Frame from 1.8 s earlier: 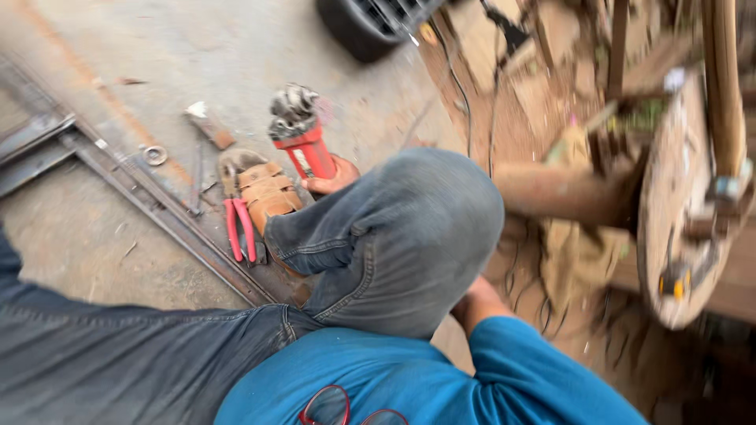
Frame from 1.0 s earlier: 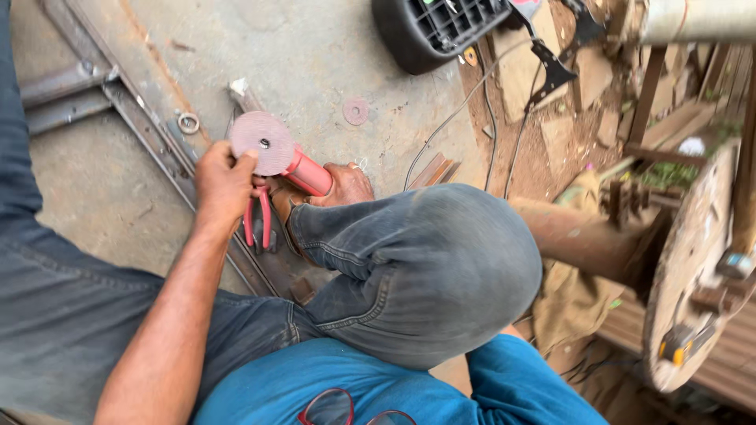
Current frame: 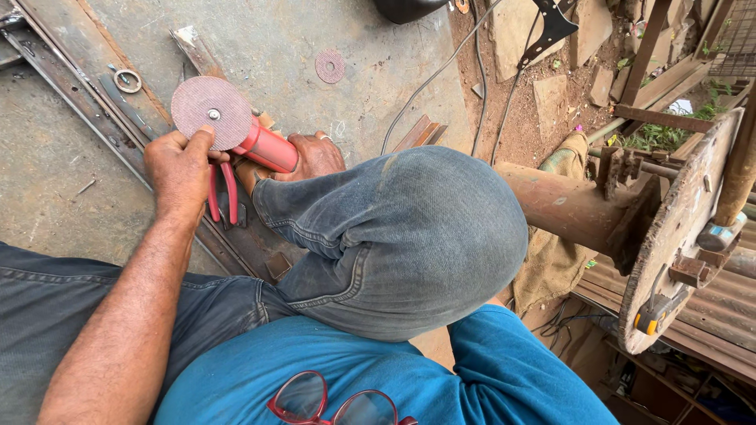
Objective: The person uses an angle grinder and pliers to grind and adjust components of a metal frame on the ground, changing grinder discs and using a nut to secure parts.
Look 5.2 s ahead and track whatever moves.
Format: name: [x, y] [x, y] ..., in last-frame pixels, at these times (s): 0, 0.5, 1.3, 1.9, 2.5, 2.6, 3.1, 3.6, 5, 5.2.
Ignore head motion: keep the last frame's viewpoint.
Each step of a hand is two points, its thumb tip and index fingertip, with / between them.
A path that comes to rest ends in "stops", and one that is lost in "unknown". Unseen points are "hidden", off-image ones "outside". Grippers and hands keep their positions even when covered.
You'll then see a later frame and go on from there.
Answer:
red angle grinder: [265, 146] [267, 146] [215, 173] [209, 166] [212, 163] [213, 163] [212, 161] [207, 164] [197, 168] [181, 143]
large maroon sanding disc: [211, 113] [220, 109] [160, 128] [154, 119] [147, 117] [148, 119] [149, 115] [146, 118] [134, 120] [109, 80]
metal lock nut: hidden hidden [297, 161] [136, 111] [128, 124] [129, 124] [134, 119] [132, 125] [141, 120] hidden
left hand: [209, 130]/[218, 146] [221, 126]/[231, 148] [87, 147]/[164, 108] [85, 140]/[160, 105] [92, 144]/[155, 100] [92, 144]/[155, 99] [92, 143]/[159, 98] [84, 148]/[160, 99] [65, 145]/[148, 104] [62, 116]/[139, 80]
right hand: [265, 183]/[287, 167] [262, 183]/[283, 167] [291, 157]/[282, 154] [142, 105]/[109, 102] [148, 138]/[132, 127] [151, 139]/[135, 126] [138, 133]/[123, 99] [150, 133]/[131, 107] [145, 114]/[171, 88] [172, 94]/[189, 92]

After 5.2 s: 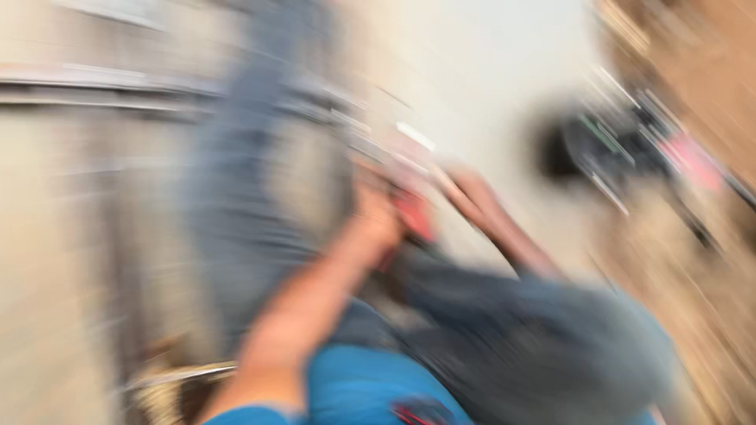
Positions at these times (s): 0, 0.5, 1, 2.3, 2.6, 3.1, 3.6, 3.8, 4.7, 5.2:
red angle grinder: [411, 210] [425, 194] [429, 215] [442, 229] [435, 258] [564, 217] [539, 235] [541, 238] [537, 231] [532, 226]
large maroon sanding disc: [399, 156] [438, 142] [449, 165] [473, 169] [432, 205] [594, 160] [561, 186] [566, 190] [561, 185] [554, 177]
metal lock nut: hidden hidden hidden hidden [436, 205] [593, 162] [559, 190] [564, 193] [562, 183] [555, 177]
pink-handled pliers: [429, 260] [429, 260] [429, 260] [429, 260] [429, 260] [429, 260] [457, 253] [468, 232] [443, 227] [464, 219]
small rusty metal hinge bracket: [444, 182] [444, 182] [444, 182] [444, 182] [444, 182] [444, 182] [444, 182] [444, 182] [420, 174] [423, 170]
left hand: [365, 163]/[410, 162] [398, 158]/[434, 169] [406, 174]/[438, 189] [416, 178]/[450, 191] [391, 206]/[448, 223] [430, 237]/[410, 226] [407, 248]/[400, 250] [415, 254]/[416, 244] [403, 272]/[402, 262] [410, 261]/[412, 249]
right hand: [431, 180]/[436, 182] [436, 195]/[431, 182] [459, 174]/[456, 161] [459, 178]/[466, 140] [473, 245]/[451, 222] [566, 243]/[540, 223] [537, 249]/[525, 232] [540, 251]/[528, 232] [532, 246]/[520, 228] [527, 240]/[518, 223]

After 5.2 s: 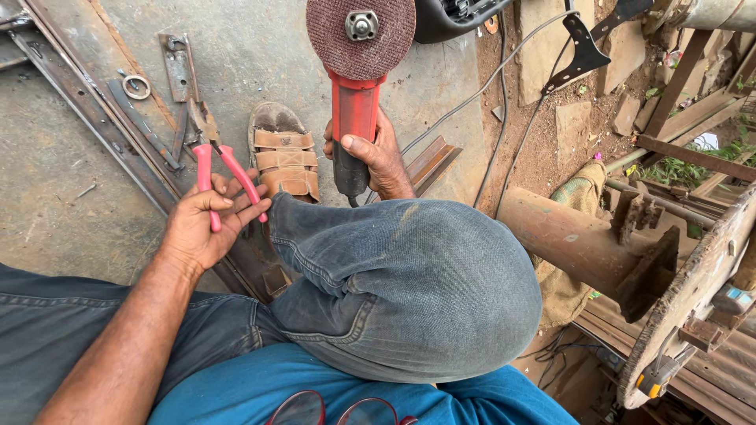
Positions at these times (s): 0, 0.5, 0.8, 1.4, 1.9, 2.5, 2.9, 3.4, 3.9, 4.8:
red angle grinder: [354, 109] [353, 108] [361, 111] [378, 112] [384, 87] [365, 48] [392, 80] [389, 100] [390, 98] [399, 105]
large maroon sanding disc: [360, 26] [357, 26] [364, 33] [385, 38] [399, 11] outside outside [422, 18] [423, 20] [433, 26]
metal lock nut: [361, 25] [357, 27] [364, 32] [385, 37] [399, 6] outside outside [421, 17] [420, 19] [431, 24]
pink-handled pliers: [217, 159] [202, 155] [214, 117] [225, 101] [234, 120] [198, 108] [198, 108] [201, 112] [206, 107] [207, 86]
small rusty metal hinge bracket: [180, 67] [196, 65] [268, 73] [287, 70] [279, 76] [264, 67] [264, 67] [258, 59] [258, 49] [266, 53]
left hand: [226, 203]/[222, 187] [224, 184]/[223, 175] [193, 166]/[189, 142] [201, 137]/[199, 131] [229, 155]/[205, 139] [319, 151]/[299, 106] [256, 167]/[223, 135] [193, 147]/[186, 129] [204, 156]/[195, 130] [190, 127]/[176, 102]
right hand: [346, 137]/[343, 105] [347, 136]/[342, 108] [355, 138]/[350, 112] [378, 132]/[368, 113] [389, 112]/[364, 96] [361, 47]/[347, 46] [379, 84]/[381, 75] [375, 107]/[378, 98] [376, 111]/[383, 100] [383, 114]/[385, 105]

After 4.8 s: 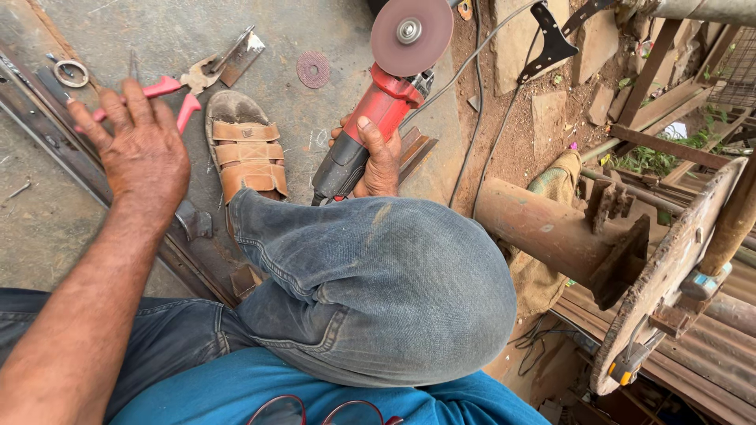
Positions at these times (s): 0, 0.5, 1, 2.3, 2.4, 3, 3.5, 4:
red angle grinder: [378, 111] [383, 123] [351, 103] [188, 19] [192, 18] [198, 26] [193, 34] [184, 32]
large maroon sanding disc: [411, 32] [373, 51] [305, 39] outside outside [100, 2] [103, 15] [95, 25]
metal lock nut: [409, 31] [369, 52] hidden hidden hidden hidden hidden hidden
pink-handled pliers: [175, 91] [183, 94] [95, 100] [13, 117] [14, 112] [12, 105] [19, 108] [15, 115]
small rusty metal hinge bracket: [239, 57] [237, 49] [201, 87] [104, 64] [111, 63] [114, 64] [122, 72] [116, 77]
left hand: [158, 132]/[141, 105] [176, 134]/[148, 105] [67, 134]/[87, 100] [19, 142]/[5, 138] [18, 137]/[4, 132] [27, 126]/[12, 118] [28, 128]/[11, 118] [31, 131]/[13, 119]
right hand: [361, 120]/[363, 110] [390, 129]/[373, 127] [333, 126]/[360, 82] [214, 52]/outside [217, 54]/outside [221, 60]/outside [220, 60]/outside [215, 50]/outside

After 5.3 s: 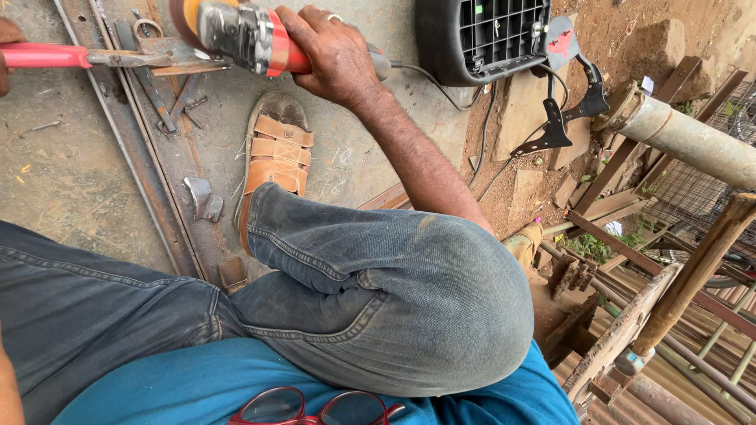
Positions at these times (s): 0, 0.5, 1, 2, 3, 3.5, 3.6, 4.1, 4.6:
red angle grinder: [279, 44] [282, 33] [392, 173] [370, 164] [363, 154] [363, 143] [357, 139] [367, 142] [364, 132]
large maroon sanding disc: [189, 20] [193, 3] [389, 106] [326, 127] [317, 136] [321, 130] [314, 127] [327, 132] [325, 120]
pink-handled pliers: [73, 57] [59, 53] [101, 68] [211, 107] [222, 107] stops
small rusty metal hinge bracket: [185, 57] [176, 52] [204, 69] [282, 116] [283, 114] [284, 112] [279, 112] [287, 114] [287, 110]
left hand: [56, 84]/[43, 60] [32, 78]/[17, 49] unknown
right hand: [298, 68]/[278, 7] [296, 63]/outside [372, 180]/[394, 155] [356, 186]/[378, 149] [350, 173]/[369, 145] [352, 166]/[371, 133] [352, 164]/[370, 130] [361, 167]/[377, 136] [362, 161]/[381, 125]

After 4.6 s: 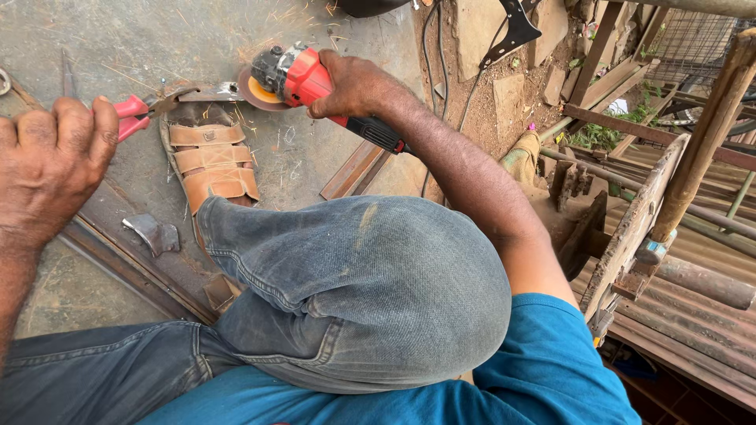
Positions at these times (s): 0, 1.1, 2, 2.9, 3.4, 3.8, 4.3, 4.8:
red angle grinder: [310, 85] [336, 127] [222, 33] [220, 33] [219, 29] [208, 14] [226, 25] [223, 26]
large maroon sanding disc: [262, 87] [281, 76] [169, 29] [166, 27] [167, 31] [154, 20] [174, 26] [173, 28]
pink-handled pliers: [136, 113] [110, 102] [107, 81] [108, 85] stops
small rusty metal hinge bracket: [209, 93] [153, 37] [139, 32] [131, 33] stops
left hand: [90, 129]/[99, 100] [121, 180]/[61, 121] [114, 160]/[46, 88] [111, 154]/[52, 94] [108, 155]/[45, 95] [109, 153]/[50, 95] [106, 153]/[47, 92] [106, 155]/[41, 92]
right hand: [317, 118]/[326, 69] [319, 135]/[341, 93] [240, 73]/[241, 7] [238, 76]/[235, 4] [236, 68]/[232, 1] [231, 57]/outside [244, 64]/outside [243, 68]/[239, 0]

